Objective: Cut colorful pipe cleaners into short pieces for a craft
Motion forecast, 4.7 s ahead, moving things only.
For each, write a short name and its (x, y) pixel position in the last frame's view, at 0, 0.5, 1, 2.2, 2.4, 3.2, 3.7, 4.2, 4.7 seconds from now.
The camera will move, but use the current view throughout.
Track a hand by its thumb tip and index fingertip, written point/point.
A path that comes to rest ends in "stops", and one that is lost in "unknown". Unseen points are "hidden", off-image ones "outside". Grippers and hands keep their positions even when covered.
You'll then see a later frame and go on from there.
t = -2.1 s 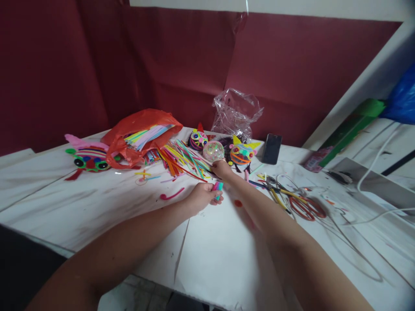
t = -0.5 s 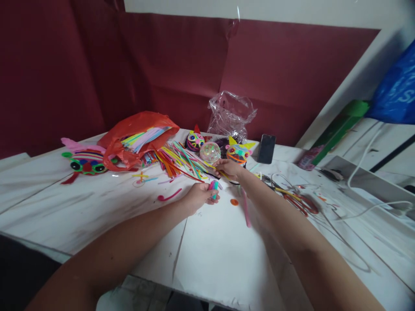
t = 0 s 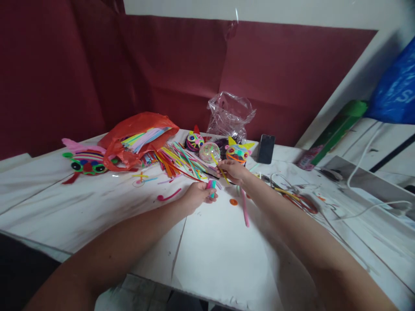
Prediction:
bunch of short pink and teal pipe cleaner pieces: (211, 188) (221, 198) (208, 180) (216, 185) (219, 188) (217, 186) (217, 187) (218, 189) (220, 189)
short yellow pipe cleaner: (217, 164) (207, 172) (220, 174) (222, 180) (225, 182) (221, 190) (220, 192) (223, 190) (223, 194)
left hand: (220, 191)/(216, 194) (225, 201)/(221, 204) (212, 185)/(213, 187) (219, 190)/(219, 193) (223, 192)/(221, 195) (224, 191)/(218, 195) (224, 192)/(220, 194) (224, 194)/(220, 198) (225, 195)/(218, 199)
right hand: (216, 166)/(219, 168) (205, 175)/(207, 177) (217, 178)/(224, 182) (229, 180)/(227, 185) (222, 186)/(225, 193) (221, 189)/(225, 193) (222, 188)/(224, 194) (226, 189)/(227, 197) (228, 189)/(229, 194)

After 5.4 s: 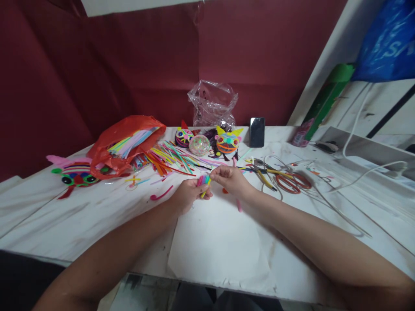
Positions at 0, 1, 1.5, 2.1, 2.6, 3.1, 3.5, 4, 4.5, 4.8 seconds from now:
bunch of short pink and teal pipe cleaner pieces: (204, 181) (201, 180) (195, 177) (194, 174) (192, 174) (195, 177) stops
short yellow pipe cleaner: (207, 187) (205, 185) (200, 180) (200, 178) (197, 177) (200, 180) stops
yellow-handled pliers: (263, 175) (263, 175) (263, 175) (263, 175) (265, 170) (217, 192) (212, 192) stops
left hand: (211, 185)/(208, 189) (209, 183)/(207, 185) (203, 177)/(202, 179) (203, 177)/(199, 177) (200, 175)/(198, 175) (203, 177)/(202, 179) (205, 179)/(205, 181) stops
right hand: (210, 175)/(212, 178) (213, 178)/(202, 174) (225, 160)/(219, 157) (287, 168)/(285, 172) (262, 181)/(269, 172) (228, 197)/(227, 199) (225, 197)/(224, 200) (225, 197)/(221, 199) (227, 198)/(226, 202) (226, 198)/(225, 201)

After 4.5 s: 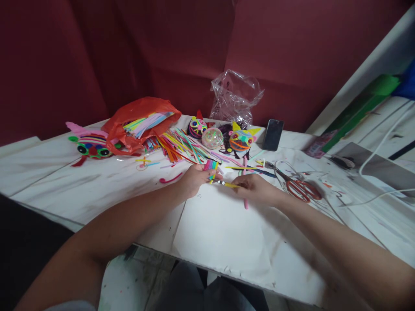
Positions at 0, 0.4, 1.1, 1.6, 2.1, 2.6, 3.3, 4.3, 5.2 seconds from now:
bunch of short pink and teal pipe cleaner pieces: (211, 168) (211, 167) (212, 167) (210, 165) (211, 166) (209, 165) (210, 166) (205, 161) (208, 164)
short yellow pipe cleaner: (215, 173) (215, 172) (216, 170) (213, 170) (215, 171) (214, 168) (214, 169) (210, 165) (213, 169)
yellow-handled pliers: (227, 184) (227, 183) (229, 183) (227, 184) (232, 186) (228, 183) (228, 184) (298, 157) (296, 157)
left hand: (221, 171)/(219, 174) (221, 170)/(218, 172) (220, 169)/(222, 175) (218, 167)/(219, 173) (218, 169)/(220, 172) (216, 167)/(217, 172) (218, 167)/(218, 172) (216, 163)/(211, 165) (217, 165)/(213, 170)
right hand: (237, 192)/(235, 195) (236, 192)/(234, 194) (235, 191)/(240, 198) (234, 192)/(236, 195) (236, 189)/(235, 200) (233, 191)/(227, 186) (234, 194)/(232, 195) (298, 162)/(297, 162) (295, 161)/(297, 160)

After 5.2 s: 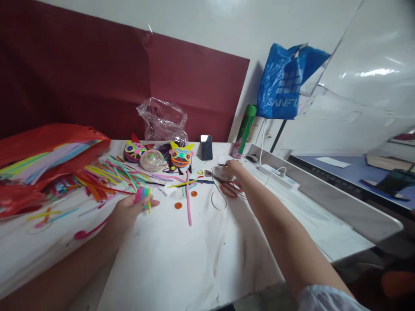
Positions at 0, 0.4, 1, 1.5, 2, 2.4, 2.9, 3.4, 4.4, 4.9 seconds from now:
bunch of short pink and teal pipe cleaner pieces: (143, 197) (141, 196) (137, 195) (140, 199) (144, 203) (144, 204) (143, 204) (143, 203) (146, 206) (147, 205)
yellow-handled pliers: (224, 166) (221, 169) (217, 174) stops
red-handled scissors: (227, 186) (227, 186) (223, 182) (176, 225) (171, 227) (169, 228) (170, 227) (172, 226) stops
left hand: (151, 196)/(152, 200) (150, 196)/(151, 200) (147, 195)/(147, 196) (149, 198)/(148, 201) (153, 205)/(155, 205) (154, 207)/(154, 208) (152, 207)/(153, 207) (152, 207)/(153, 206) (154, 208)/(155, 208) (156, 210)/(155, 210)
right hand: (225, 169)/(227, 168) (211, 165)/(216, 165) (228, 185)/(230, 184) (174, 230)/(176, 226) (169, 231)/(175, 232) (168, 231)/(174, 233) (168, 232)/(180, 231) (168, 230)/(173, 230) (168, 232)/(176, 230) (169, 229)/(180, 228)

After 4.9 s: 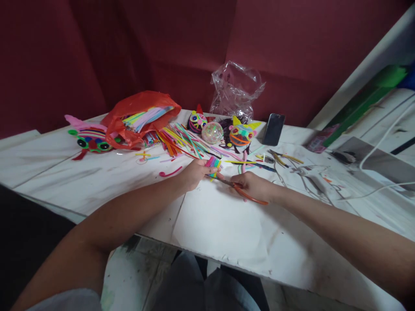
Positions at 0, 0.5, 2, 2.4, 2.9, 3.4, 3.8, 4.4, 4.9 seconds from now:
bunch of short pink and teal pipe cleaner pieces: (213, 164) (213, 165) (209, 159) (210, 159) (208, 161) (209, 164) (215, 167) (222, 175) (221, 176)
short yellow pipe cleaner: (217, 168) (217, 170) (213, 162) (215, 163) (213, 164) (214, 166) (218, 171) (223, 181) (224, 181)
red-handled scissors: (239, 188) (238, 188) (260, 165) (238, 169) (267, 167) (271, 182) (276, 184) stops
left hand: (222, 171)/(218, 171) (222, 171)/(219, 172) (217, 162)/(216, 163) (218, 164)/(218, 162) (214, 162)/(214, 164) (217, 164)/(215, 168) (225, 171)/(220, 173) (225, 180)/(225, 185) (230, 182)/(225, 183)
right hand: (227, 191)/(236, 195) (226, 190)/(228, 193) (245, 169)/(247, 165) (223, 173)/(226, 165) (265, 169)/(265, 166) (272, 179)/(268, 178) (232, 170)/(229, 174) (228, 180)/(228, 182) (227, 180)/(227, 180)

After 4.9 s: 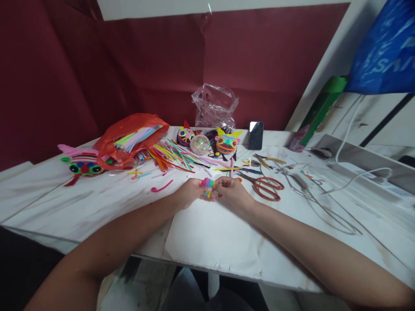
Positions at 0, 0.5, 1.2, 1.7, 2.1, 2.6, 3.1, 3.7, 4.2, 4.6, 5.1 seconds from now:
bunch of short pink and teal pipe cleaner pieces: (207, 185) (207, 186) (188, 174) (164, 180) (164, 194) stops
short yellow pipe cleaner: (211, 189) (212, 189) (218, 186) (217, 191) (217, 191) (217, 192) (217, 190) (221, 180) (217, 183) (215, 189) (216, 189)
short yellow pipe cleaner: (135, 173) (135, 173) (135, 173) (135, 173) (146, 172) (165, 172) (190, 171) (213, 173) (203, 177) (211, 185) (207, 195)
left hand: (216, 190)/(212, 192) (214, 190)/(212, 191) (191, 180)/(188, 181) (166, 186)/(163, 189) (133, 182)/(139, 180) (136, 177)/(140, 176) (193, 173)/(190, 174) (211, 185)/(209, 182) (203, 175)/(201, 180) (211, 190)/(209, 192) (210, 191)/(209, 192)
right hand: (214, 188)/(215, 188) (215, 189)/(216, 187) (219, 184)/(222, 184) (218, 186)/(221, 187) (217, 187)/(221, 189) (216, 188)/(219, 191) (214, 186)/(216, 187) (222, 173)/(221, 174) (216, 182)/(215, 178) (213, 185)/(212, 185) (213, 185)/(212, 185)

